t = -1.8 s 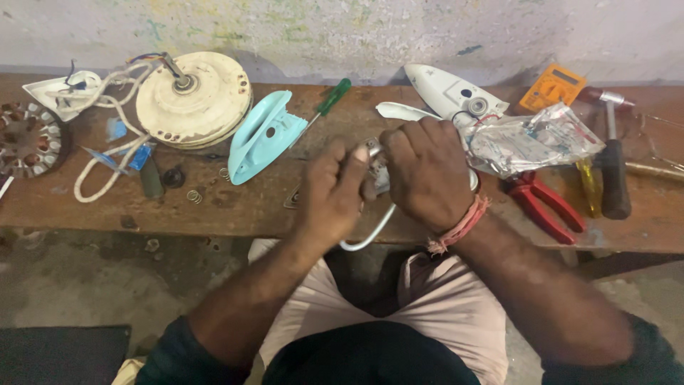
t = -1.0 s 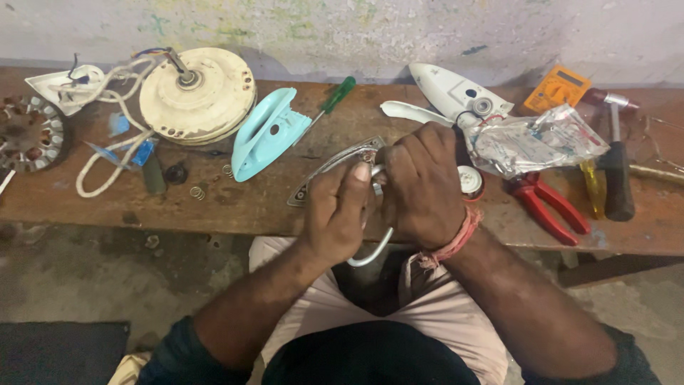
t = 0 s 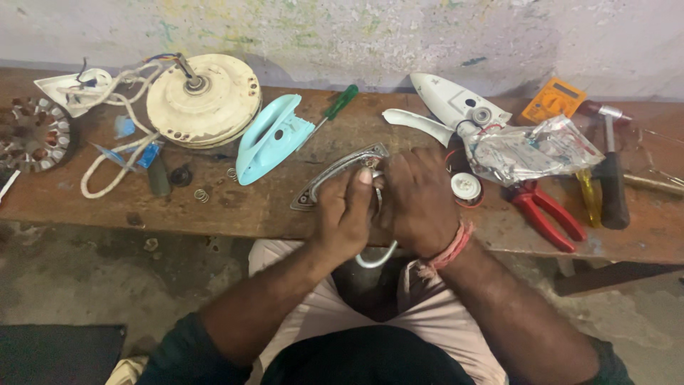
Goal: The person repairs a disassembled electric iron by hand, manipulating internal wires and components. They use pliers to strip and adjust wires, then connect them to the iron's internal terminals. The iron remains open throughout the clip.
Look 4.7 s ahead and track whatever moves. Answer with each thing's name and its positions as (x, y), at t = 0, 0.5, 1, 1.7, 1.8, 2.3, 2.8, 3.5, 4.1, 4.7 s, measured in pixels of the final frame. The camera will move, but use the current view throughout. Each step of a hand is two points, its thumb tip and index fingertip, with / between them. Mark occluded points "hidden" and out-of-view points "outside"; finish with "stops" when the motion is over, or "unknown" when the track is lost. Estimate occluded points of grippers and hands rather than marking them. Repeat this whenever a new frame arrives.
bent silver heating element tube: (376, 225) (375, 198) (374, 192) (368, 132) (377, 138) (366, 180) (367, 194) (368, 212) (370, 222) (361, 171)
left hand: (367, 170)/(372, 197) (354, 168)/(377, 198) (380, 182)/(385, 185) (381, 155)/(385, 143) (380, 140)/(388, 128) (374, 146)/(390, 127) (375, 141)/(378, 153) (369, 151)/(374, 169) (374, 159)/(382, 172) (363, 151)/(359, 142)
right hand: (379, 183)/(383, 169) (394, 165)/(389, 145) (403, 172)/(407, 192) (399, 159)/(389, 149) (398, 147)/(390, 135) (402, 143)/(397, 131) (391, 152)/(386, 140) (384, 161)/(383, 155) (383, 170)/(388, 169) (399, 146)/(400, 144)

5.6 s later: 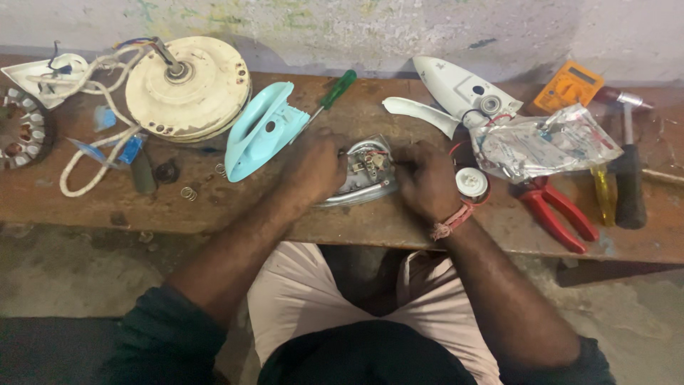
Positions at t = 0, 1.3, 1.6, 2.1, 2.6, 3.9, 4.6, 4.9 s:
bent silver heating element tube: (356, 173) (349, 174) (350, 173) (352, 173) (353, 174) (354, 175) (362, 170) (367, 190)
left hand: (344, 158)/(349, 149) (326, 171)/(338, 154) (327, 172)/(338, 153) (325, 176)/(335, 160) (333, 169)/(330, 161) (336, 172)/(327, 163) (353, 164)/(346, 156) (384, 184)/(388, 172)
right hand: (400, 169)/(396, 157) (390, 172)/(393, 164) (396, 171)/(394, 164) (401, 168)/(397, 164) (399, 171)/(395, 163) (395, 171)/(394, 162) (428, 144)/(408, 146) (404, 171)/(396, 186)

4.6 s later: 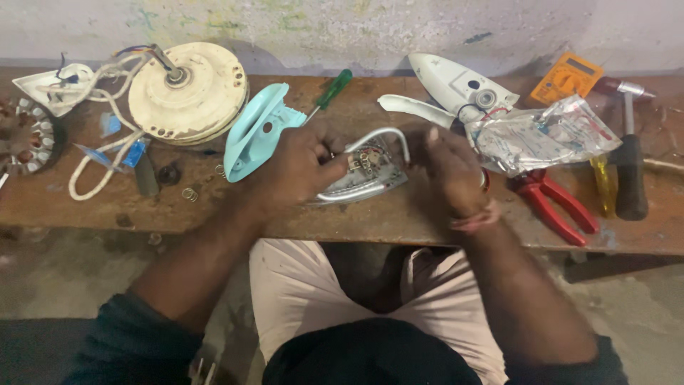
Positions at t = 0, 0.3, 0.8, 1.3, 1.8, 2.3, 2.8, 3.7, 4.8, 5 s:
bent silver heating element tube: (358, 166) (361, 185) (381, 202) (345, 166) (342, 175) (340, 176) (338, 175) (337, 175) (326, 178) (325, 178)
left hand: (349, 160)/(342, 152) (377, 178)/(382, 166) (381, 210)/(375, 207) (364, 207)/(366, 204) (364, 217)/(360, 215) (365, 214)/(360, 213) (363, 212)/(359, 211) (375, 219)/(371, 207) (360, 216)/(357, 217) (362, 218)/(357, 217)
right hand: (422, 138)/(403, 141) (398, 166)/(391, 180) (399, 213)/(391, 213) (406, 219)/(393, 204) (382, 224)/(381, 208) (377, 222)/(381, 209) (372, 221)/(377, 207) (404, 222)/(384, 197) (372, 238)/(382, 212) (373, 234)/(379, 210)

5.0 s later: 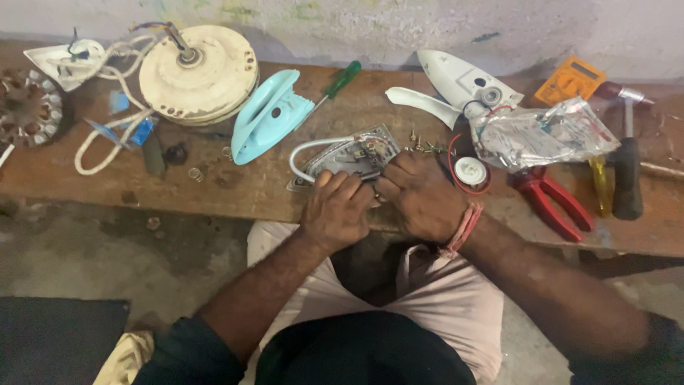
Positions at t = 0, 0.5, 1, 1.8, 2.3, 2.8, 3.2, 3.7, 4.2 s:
bent silver heating element tube: (333, 163) (388, 183) (374, 212) (377, 232) (362, 172) (359, 161) (357, 159) (356, 160) (349, 161)
left hand: (368, 204)/(364, 203) (388, 170)/(390, 169) (374, 156)/(377, 154) (361, 168)/(370, 182) (350, 153)/(348, 127) (348, 142)/(356, 132) (344, 141)/(354, 133) (343, 146)/(349, 134) (346, 152)/(362, 129)
right hand: (379, 219)/(387, 195) (415, 165)/(412, 143) (388, 169)/(389, 143) (371, 183)/(382, 174) (395, 135)/(406, 142) (404, 147)/(400, 136) (400, 147)/(397, 141) (398, 150)/(394, 143) (392, 151)/(391, 140)

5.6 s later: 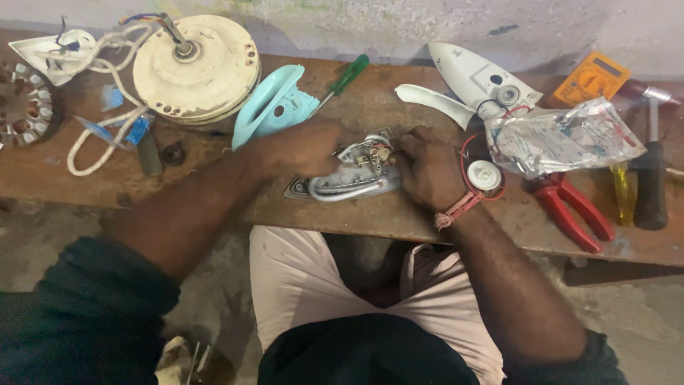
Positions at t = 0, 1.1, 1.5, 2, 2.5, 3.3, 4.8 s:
bent silver heating element tube: (351, 169) (351, 167) (349, 166) (346, 168) (350, 167) (351, 164) (375, 185)
left hand: (334, 166)/(366, 145) (339, 159)/(363, 134) (340, 160)/(364, 136) (338, 162)/(366, 138) (338, 160)/(363, 139) (332, 138)/(330, 125) (373, 178)/(381, 172)
right hand: (395, 160)/(396, 150) (361, 199)/(365, 179) (357, 206)/(348, 192) (356, 207)/(353, 196) (359, 201)/(353, 184) (365, 200)/(360, 183) (427, 159)/(415, 188)

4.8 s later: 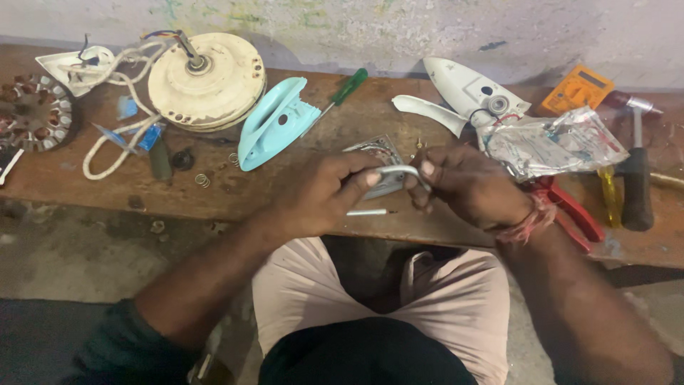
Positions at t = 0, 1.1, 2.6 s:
bent silver heating element tube: (374, 187) (347, 148) (384, 185)
left hand: (373, 181)/(380, 175) (364, 195)/(373, 174) (387, 162)/(400, 146)
right hand: (422, 163)/(412, 190) (388, 197)/(393, 179) (433, 152)/(420, 128)

